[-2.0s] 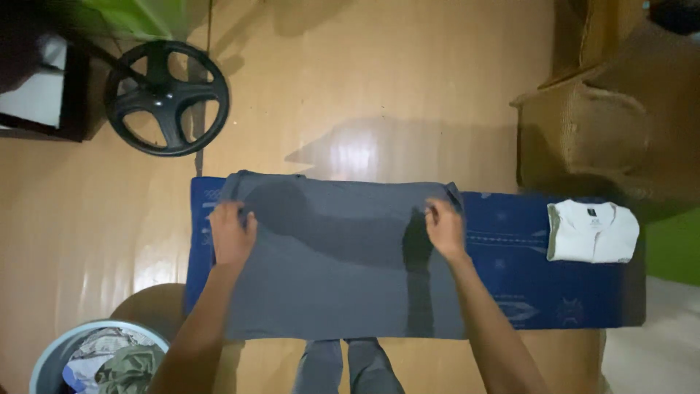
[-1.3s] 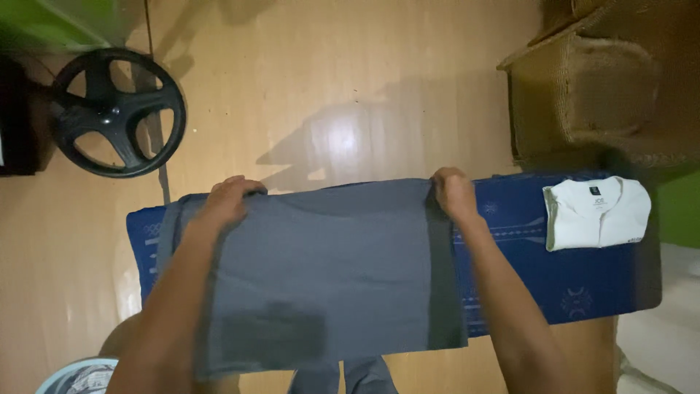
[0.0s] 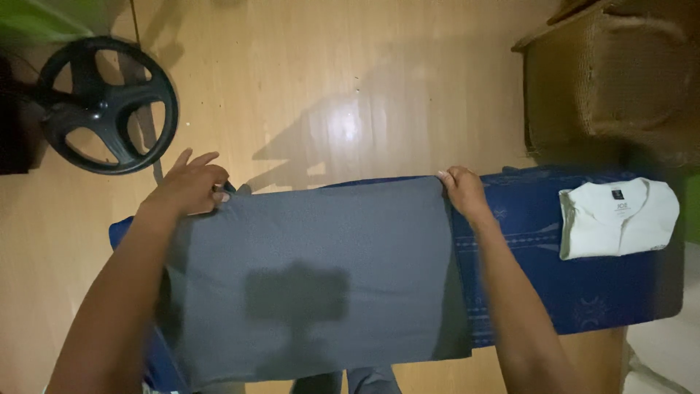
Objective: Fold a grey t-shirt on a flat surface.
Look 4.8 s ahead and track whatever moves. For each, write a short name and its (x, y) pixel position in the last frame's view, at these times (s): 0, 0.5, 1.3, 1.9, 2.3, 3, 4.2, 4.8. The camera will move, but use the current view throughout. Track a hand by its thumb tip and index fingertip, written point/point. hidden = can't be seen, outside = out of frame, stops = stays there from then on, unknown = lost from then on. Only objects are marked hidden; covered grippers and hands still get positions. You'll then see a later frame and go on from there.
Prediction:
grey t-shirt: (319, 278) (322, 281) (326, 284) (313, 306) (313, 306) (311, 292) (318, 303) (319, 284)
left hand: (220, 201)/(218, 192) (203, 182)/(201, 167) (191, 187)/(182, 164) (201, 301)/(187, 284) (230, 369)/(217, 355) (222, 393)/(191, 389) outside outside
right hand: (438, 173)/(449, 183) (444, 184)/(446, 185) (459, 187)/(463, 177) (463, 282)/(471, 271) (466, 324)/(475, 314) (458, 332)/(458, 328) (482, 357)/(485, 349) (469, 349)/(472, 345)

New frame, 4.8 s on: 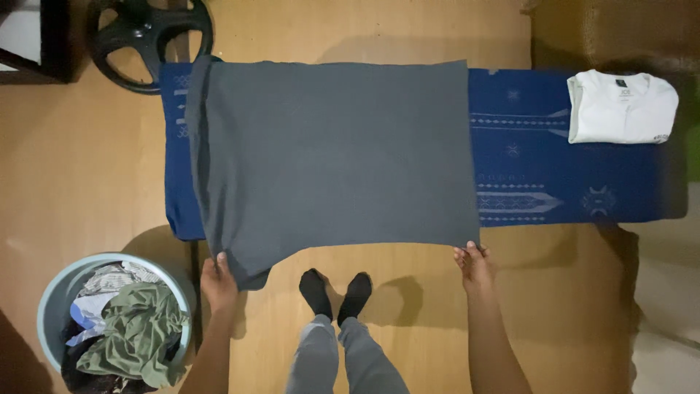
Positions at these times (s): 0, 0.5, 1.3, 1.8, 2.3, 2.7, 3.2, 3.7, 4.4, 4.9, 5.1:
grey t-shirt: (337, 158) (332, 165) (329, 144) (329, 144) (329, 144) (335, 153) (330, 156) (327, 158) (319, 150) stops
left hand: (221, 254)/(223, 266) (207, 262)/(209, 277) (216, 242)/(209, 239) (198, 127)/(194, 126) (197, 38)/(185, 33) (208, 47)/(200, 48) (182, 41)/(181, 42) (234, 53)/(209, 64) (208, 9)/(209, 9) outside (206, 6)/(200, 15)
right hand: (470, 242)/(473, 242) (473, 252)/(477, 251) (488, 240)/(488, 233) (479, 160)/(479, 156) (459, 70)/(466, 66) (454, 62)/(460, 63) (463, 63)/(468, 71) (450, 58)/(457, 62) stops

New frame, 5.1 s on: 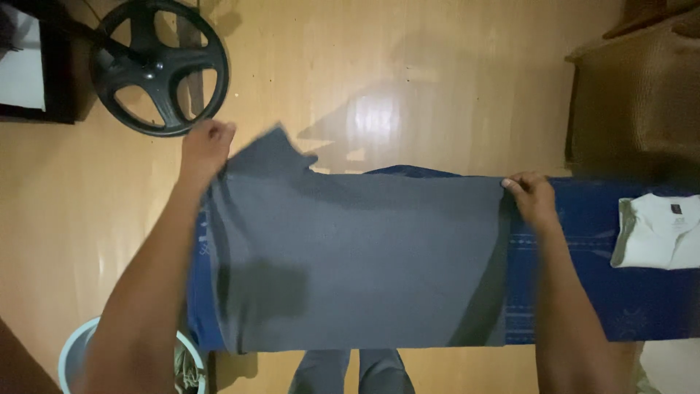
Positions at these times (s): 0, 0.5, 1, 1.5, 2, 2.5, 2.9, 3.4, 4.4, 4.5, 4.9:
grey t-shirt: (357, 259) (359, 261) (356, 258) (353, 252) (350, 274) (347, 295) (348, 296) (347, 294) (347, 306) stops
left hand: (233, 130)/(226, 133) (218, 162)/(217, 170) (239, 158)/(228, 160) (250, 133)/(231, 135) (213, 194)/(216, 174) (200, 330)/(211, 318) (215, 338)/(231, 328) (211, 321)/(225, 298) (192, 238)/(197, 245) (190, 235)/(195, 243) (193, 243)/(186, 247)
right hand: (505, 184)/(511, 181) (506, 177)/(516, 186) (505, 178)/(511, 184) (515, 179)/(515, 180) (530, 212)/(520, 212) (504, 262)/(510, 249) (496, 272)/(505, 257) (503, 266)/(504, 256) (500, 248)/(496, 251) (501, 249)/(497, 252) (498, 251)/(506, 250)

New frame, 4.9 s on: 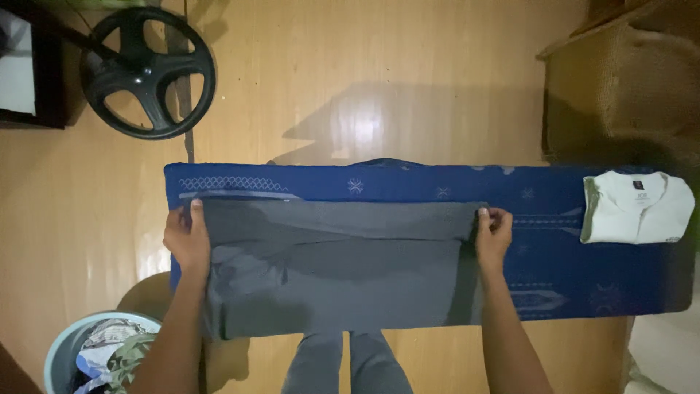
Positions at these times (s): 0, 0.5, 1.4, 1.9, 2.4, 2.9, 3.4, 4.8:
left hand: (196, 202)/(189, 209) (204, 240)/(202, 246) (217, 232)/(203, 234) (194, 195)/(200, 205) (199, 196)/(192, 201) (308, 246)/(300, 236) (313, 252)/(323, 239) (334, 257)/(340, 240)
right hand: (483, 211)/(490, 210) (475, 228)/(484, 221) (479, 212)/(487, 216) (483, 200)/(483, 205) (485, 203)/(485, 207) (429, 212)/(434, 202) (405, 202)/(410, 198) (476, 226)/(487, 223)

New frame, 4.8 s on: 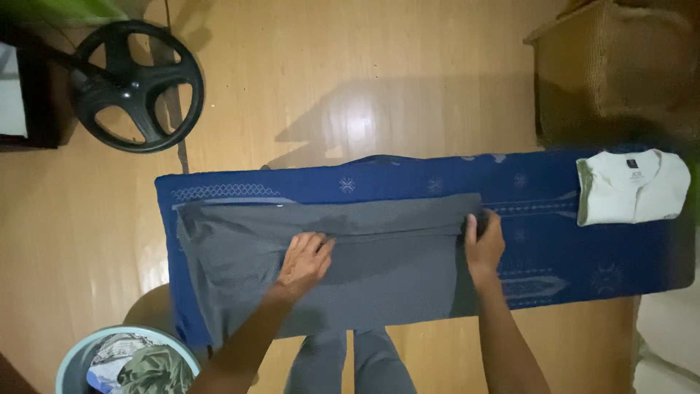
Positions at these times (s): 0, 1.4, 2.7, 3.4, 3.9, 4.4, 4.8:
grey t-shirt: (339, 265) (334, 264) (336, 263) (328, 261) (328, 261) (329, 259) (332, 246)
left hand: (328, 255)/(333, 238) (316, 205)/(314, 197) (179, 201)/(173, 209) (208, 266)/(187, 263) (242, 293)/(241, 287) (248, 347)/(238, 346) (246, 329)/(220, 317)
right hand: (470, 217)/(481, 214) (454, 198)/(459, 192) (414, 219)/(430, 192) (423, 232)/(438, 208) (465, 237)/(482, 223) (476, 309)/(487, 300) (473, 309)/(480, 298)

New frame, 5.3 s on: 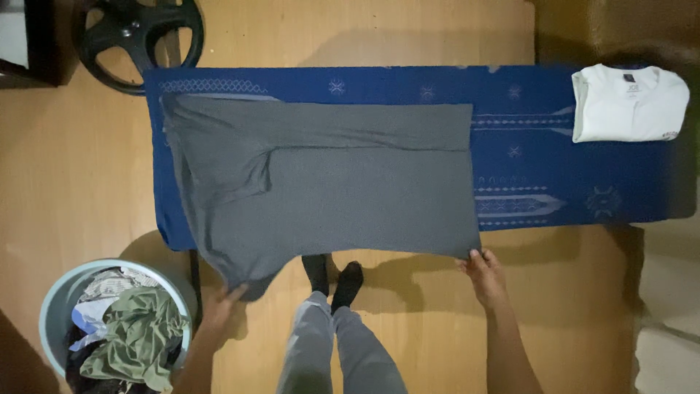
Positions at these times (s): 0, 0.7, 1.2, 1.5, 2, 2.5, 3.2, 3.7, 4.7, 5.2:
grey t-shirt: (328, 182) (323, 168) (326, 161) (328, 162) (331, 164) (330, 169) (327, 163) (325, 162) (312, 170) (315, 171)
left hand: (245, 287)/(243, 288) (189, 204)/(188, 209) (192, 160)/(192, 170) (194, 161)/(193, 174) (203, 190)/(193, 187) (203, 221)/(195, 221) (202, 221)/(195, 220) (210, 225)/(196, 217) (208, 233)/(196, 226) (201, 228)/(195, 230)
right hand: (475, 251)/(470, 249) (478, 201)/(476, 196) (473, 167)/(473, 169) (474, 166)/(477, 169) (475, 182)/(487, 172) (477, 195)/(486, 180) (402, 171)/(404, 161) (314, 170)/(318, 155) (238, 134)/(239, 128) (245, 140)/(247, 121)

